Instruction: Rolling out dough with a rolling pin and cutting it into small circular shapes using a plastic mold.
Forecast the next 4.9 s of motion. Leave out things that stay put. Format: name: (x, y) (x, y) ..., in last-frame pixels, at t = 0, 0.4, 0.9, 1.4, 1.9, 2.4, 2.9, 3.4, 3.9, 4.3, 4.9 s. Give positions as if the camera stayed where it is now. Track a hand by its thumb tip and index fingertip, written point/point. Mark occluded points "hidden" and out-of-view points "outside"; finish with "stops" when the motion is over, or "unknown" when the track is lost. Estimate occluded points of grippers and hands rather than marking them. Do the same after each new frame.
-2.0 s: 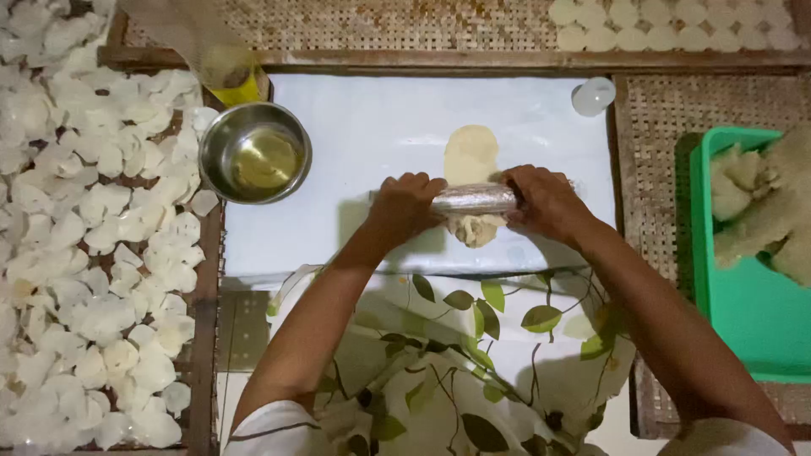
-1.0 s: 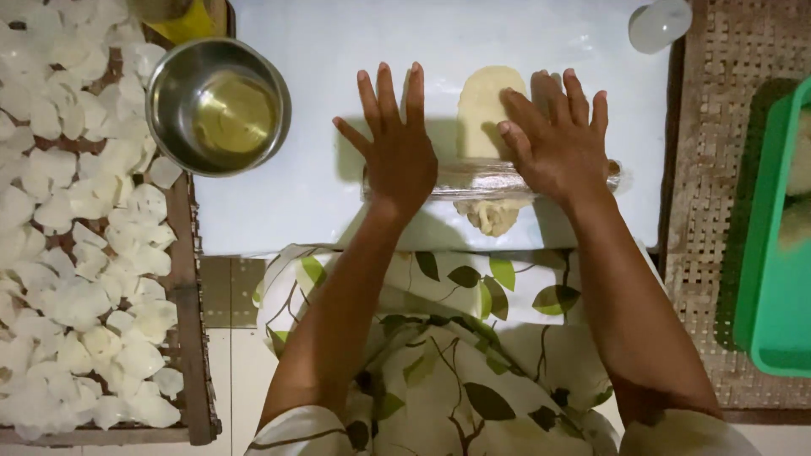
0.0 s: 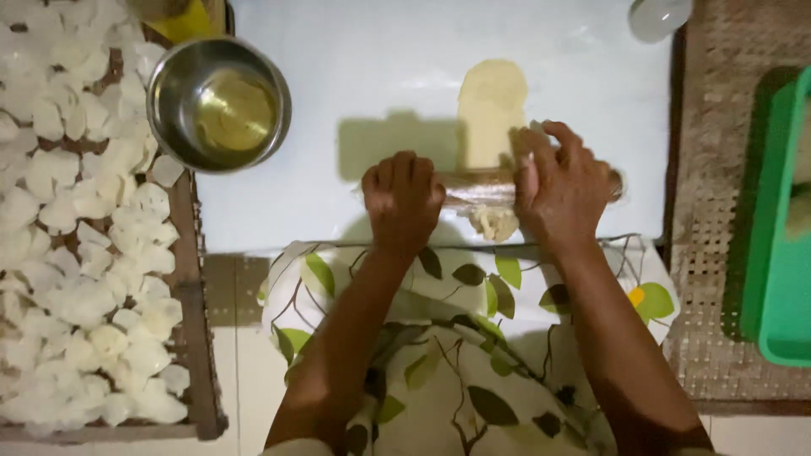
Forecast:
plastic-wrapped wooden rolling pin: (492, 187) (491, 156) (494, 112) (492, 182) (502, 179) (522, 154) (507, 176) (504, 180) (505, 190) (502, 200) (503, 191)
left hand: (432, 182)/(424, 170) (430, 140)/(421, 133) (419, 58)/(426, 51) (449, 188)/(436, 152) (473, 210)/(452, 155) (463, 173)/(472, 138) (461, 201)/(452, 160) (480, 115)/(473, 60) (442, 164)/(432, 113) (435, 177)/(432, 172) (439, 185)/(431, 167)
right hand: (526, 157)/(524, 133) (527, 109)/(532, 101) (526, 41)/(533, 22) (524, 178)/(527, 139) (554, 177)/(544, 147) (541, 176)/(534, 144) (532, 215)/(537, 167) (530, 112)/(520, 85) (520, 141)/(522, 109) (527, 158)/(523, 132) (532, 177)/(542, 180)

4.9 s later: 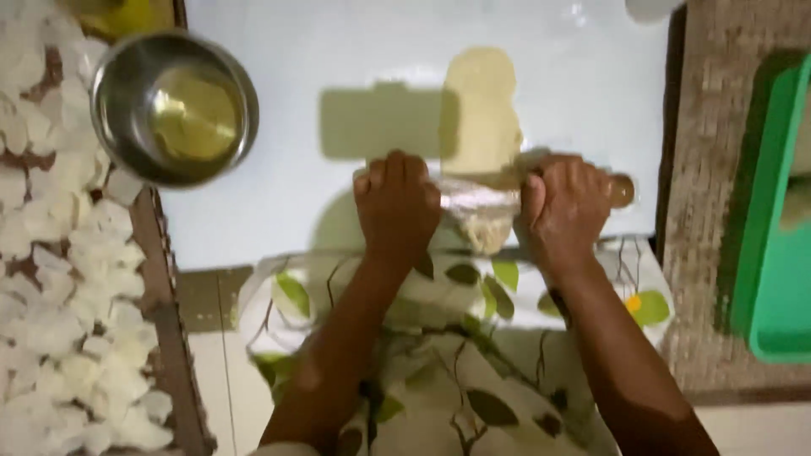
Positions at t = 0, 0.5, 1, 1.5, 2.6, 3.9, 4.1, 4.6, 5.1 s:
plastic-wrapped wooden rolling pin: (494, 193) (495, 148) (497, 160) (497, 193) (499, 80) (493, 169) (487, 154) (517, 151) (511, 95)
left hand: (426, 187)/(416, 168) (420, 126)/(416, 120) (425, 113)/(429, 99) (453, 191)/(423, 147) (431, 17)/(431, 1) (412, 114)/(401, 111) (468, 170)/(478, 110) (447, 173)/(447, 153) (434, 123)/(425, 74)
right hand: (525, 179)/(535, 179) (544, 104)/(538, 141) (527, 125)/(523, 110) (513, 208)/(535, 152) (540, 14)/(542, 10) (543, 190)/(532, 149) (537, 193)/(538, 148) (520, 146)/(502, 128) (554, 117)/(561, 66)

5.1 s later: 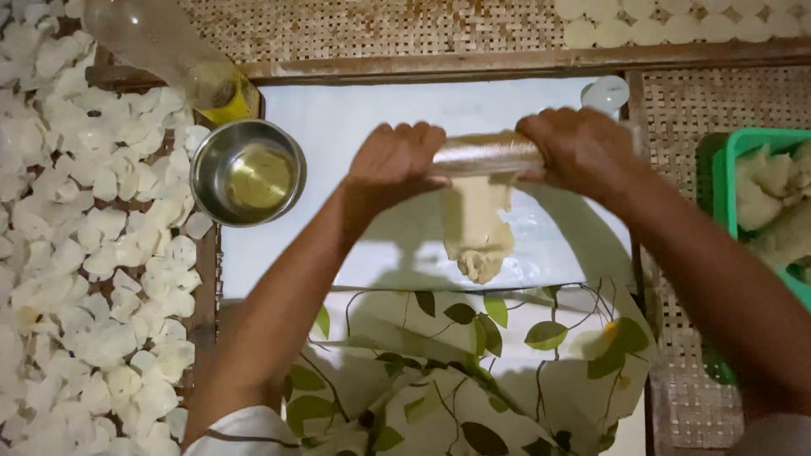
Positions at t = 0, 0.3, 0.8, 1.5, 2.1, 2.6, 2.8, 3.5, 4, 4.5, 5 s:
plastic-wrapped wooden rolling pin: (494, 155) (487, 178) (485, 155) (487, 127) (484, 150) (482, 187) (483, 150) (473, 112) (473, 87) (475, 120) (480, 155)
left hand: (438, 176)/(431, 141) (448, 189)/(434, 168) (443, 148)/(427, 146) (427, 101)/(426, 108) (444, 140)/(426, 112) (442, 199)/(429, 173) (431, 145)/(421, 139) (420, 102)/(422, 55) (414, 61)/(425, 16) (430, 142)/(424, 97) (440, 180)/(445, 147)
right hand: (528, 170)/(527, 134) (495, 201)/(510, 159) (502, 116)/(519, 132) (521, 83)/(529, 94) (506, 130)/(509, 106) (521, 196)/(513, 165) (529, 158)/(514, 130) (506, 81)/(503, 55) (504, 45)/(500, 10) (514, 137)/(503, 96) (531, 146)/(519, 128)

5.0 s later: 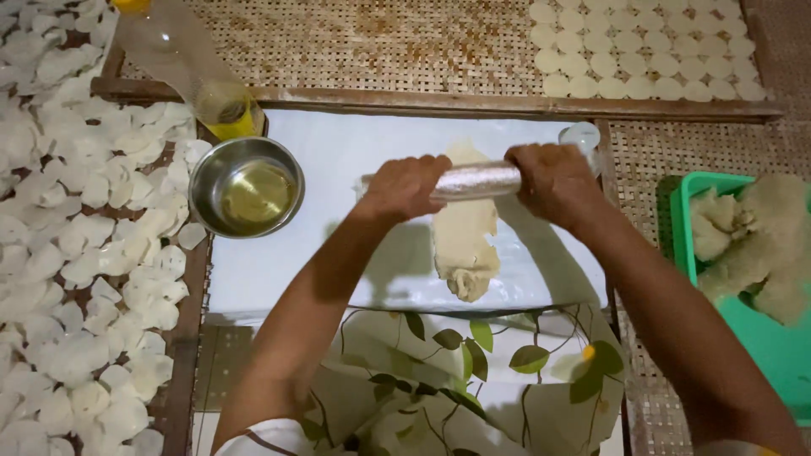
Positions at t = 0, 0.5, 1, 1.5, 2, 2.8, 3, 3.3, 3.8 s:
plastic-wrapped wooden rolling pin: (475, 181) (471, 196) (466, 203) (462, 213) (462, 224) (467, 260) (466, 249) (468, 228) (470, 192)
left hand: (437, 203)/(442, 173) (464, 204)/(451, 148) (427, 158)/(415, 118) (423, 184)/(428, 137) (419, 199)/(431, 154) (438, 267)/(426, 231) (437, 253)/(419, 233) (430, 220)/(414, 211) (416, 155)/(419, 146)
right hand: (522, 175)/(512, 158) (502, 201)/(490, 148) (482, 167)/(482, 143) (485, 188)/(483, 165) (492, 198)/(489, 179) (488, 285)/(494, 245) (492, 253)/(492, 231) (504, 216)/(512, 218) (508, 151)/(511, 157)

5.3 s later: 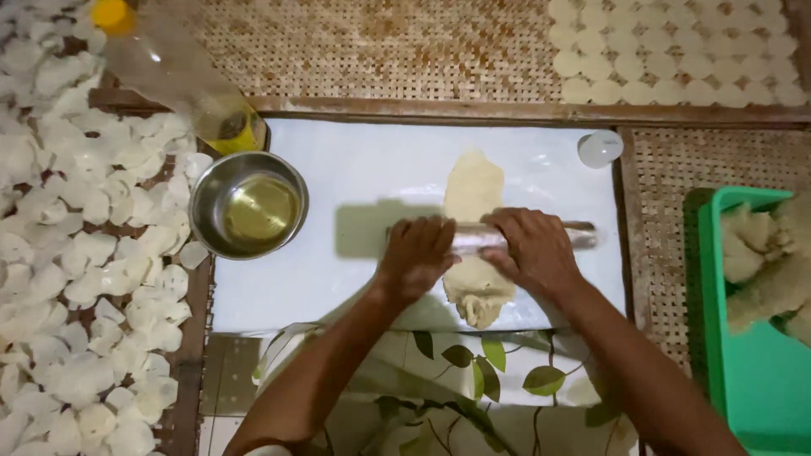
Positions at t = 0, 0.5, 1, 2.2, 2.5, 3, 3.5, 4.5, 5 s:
plastic-wrapped wooden rolling pin: (492, 237) (489, 211) (490, 183) (490, 202) (486, 181) (484, 164) (488, 141) (488, 277) (485, 244)
left hand: (454, 257)/(452, 224) (442, 199)/(433, 199) (435, 142)/(442, 119) (453, 226)/(449, 189) (442, 180)/(439, 141) (425, 144)/(448, 96) (429, 97)/(453, 70) (443, 275)/(437, 264) (430, 229)/(426, 222)
right hand: (481, 258)/(491, 221) (495, 192)/(503, 201) (500, 137)/(508, 140) (498, 218)/(499, 182) (506, 162)/(497, 136) (510, 134)/(499, 114) (519, 94)/(515, 65) (513, 299)/(499, 258) (502, 220)/(519, 221)

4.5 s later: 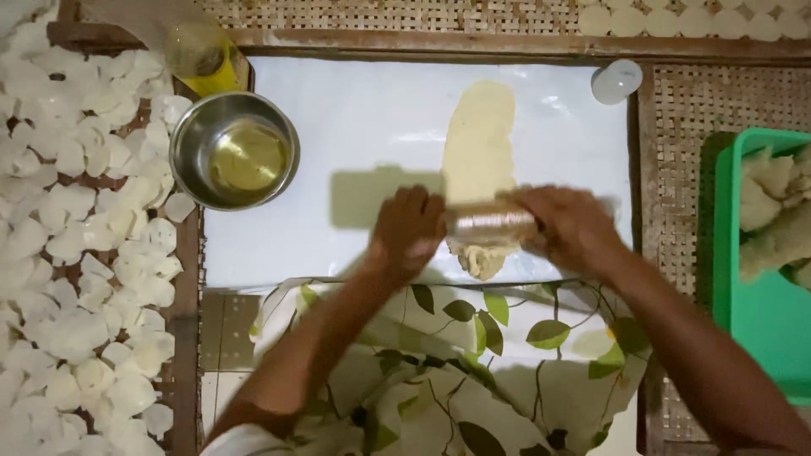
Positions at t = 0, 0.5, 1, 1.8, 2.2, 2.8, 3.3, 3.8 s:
plastic-wrapped wooden rolling pin: (494, 222) (492, 188) (492, 178) (514, 209) (504, 191) (488, 168) (487, 131) (490, 174)
left hand: (446, 221)/(440, 210) (433, 172)/(429, 164) (449, 150)/(442, 111) (462, 214)/(469, 194) (431, 210)/(435, 170) (432, 159)/(420, 159) (432, 102)/(422, 107) (448, 184)/(431, 150)
right hand: (521, 244)/(508, 201) (511, 161)/(529, 164) (509, 142)/(514, 130) (526, 219)/(506, 196) (517, 213)/(516, 172) (507, 148)/(518, 158) (513, 82)/(516, 89) (510, 168)/(511, 132)

